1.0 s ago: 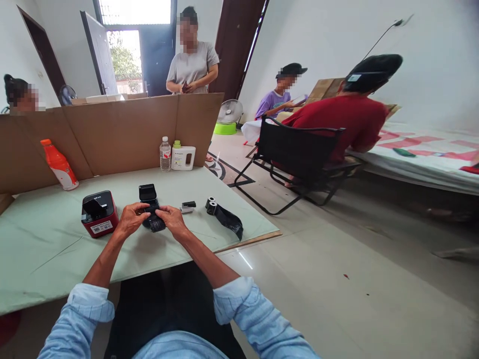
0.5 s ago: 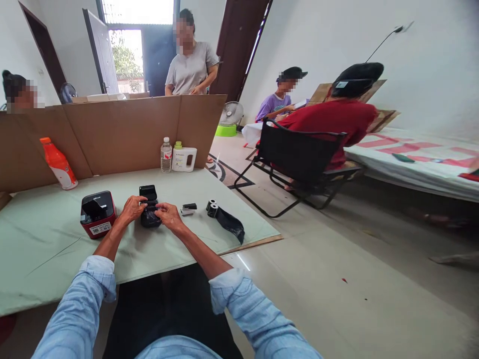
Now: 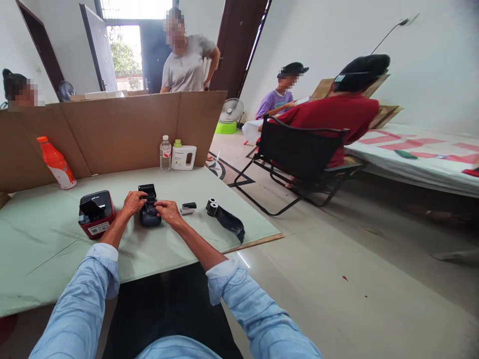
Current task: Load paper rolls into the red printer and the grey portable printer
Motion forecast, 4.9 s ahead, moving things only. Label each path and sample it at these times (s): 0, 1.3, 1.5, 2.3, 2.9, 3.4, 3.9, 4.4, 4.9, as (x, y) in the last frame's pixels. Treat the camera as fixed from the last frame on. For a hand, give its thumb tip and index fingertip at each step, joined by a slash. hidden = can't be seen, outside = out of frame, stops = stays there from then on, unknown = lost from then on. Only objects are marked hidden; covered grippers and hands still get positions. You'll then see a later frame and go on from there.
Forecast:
left hand: (144, 200)/(148, 195) (147, 219)/(150, 207) (145, 219)/(149, 210) (145, 209)/(149, 209) (147, 206)/(147, 213) (140, 198)/(138, 185) (144, 218)/(145, 206) (150, 226)/(144, 203) (149, 227)/(149, 199)
right hand: (156, 208)/(152, 206) (153, 222)/(149, 214) (153, 222)/(149, 213) (152, 210)/(149, 209) (151, 211)/(149, 204) (154, 216)/(148, 212) (154, 216)/(150, 210) (150, 222)/(152, 202) (150, 222)/(154, 201)

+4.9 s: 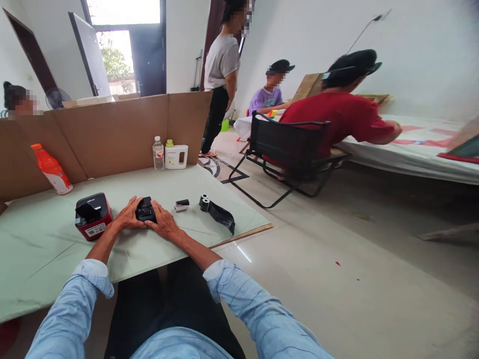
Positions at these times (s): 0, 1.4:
dark grey portable printer: (145, 210) (173, 192)
left hand: (145, 227)/(144, 200) (174, 206)/(170, 181)
right hand: (146, 222)/(149, 201) (178, 218)/(177, 208)

